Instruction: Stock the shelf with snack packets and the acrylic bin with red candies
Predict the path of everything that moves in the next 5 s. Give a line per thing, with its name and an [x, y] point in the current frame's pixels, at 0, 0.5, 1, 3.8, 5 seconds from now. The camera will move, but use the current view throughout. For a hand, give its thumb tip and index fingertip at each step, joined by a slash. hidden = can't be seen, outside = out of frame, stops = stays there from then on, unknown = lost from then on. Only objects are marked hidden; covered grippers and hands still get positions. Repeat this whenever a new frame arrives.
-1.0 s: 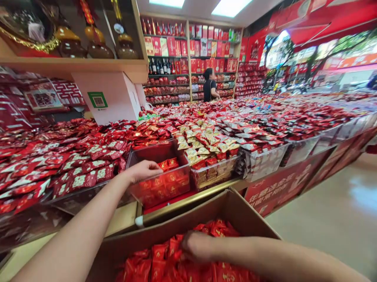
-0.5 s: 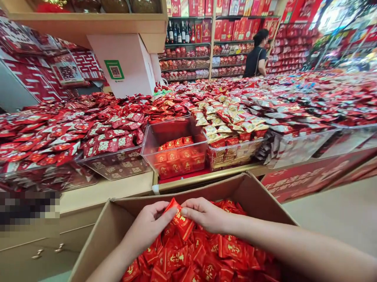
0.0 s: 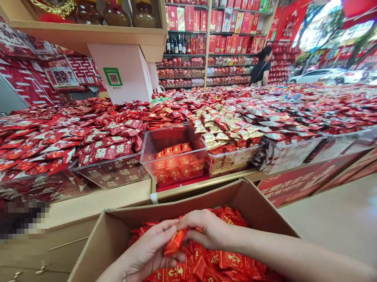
red candy packets with gold print: [175, 241] [185, 239] [192, 237] hidden hidden
left hand: [176, 223]/[184, 222] [171, 256]/[175, 239] [193, 242]/[191, 231] [175, 253]/[181, 246] [179, 259]/[183, 249]
right hand: [185, 237]/[176, 238] [218, 229]/[215, 232] [199, 235]/[201, 233] [159, 140]/[158, 139] [211, 240]/[202, 234]

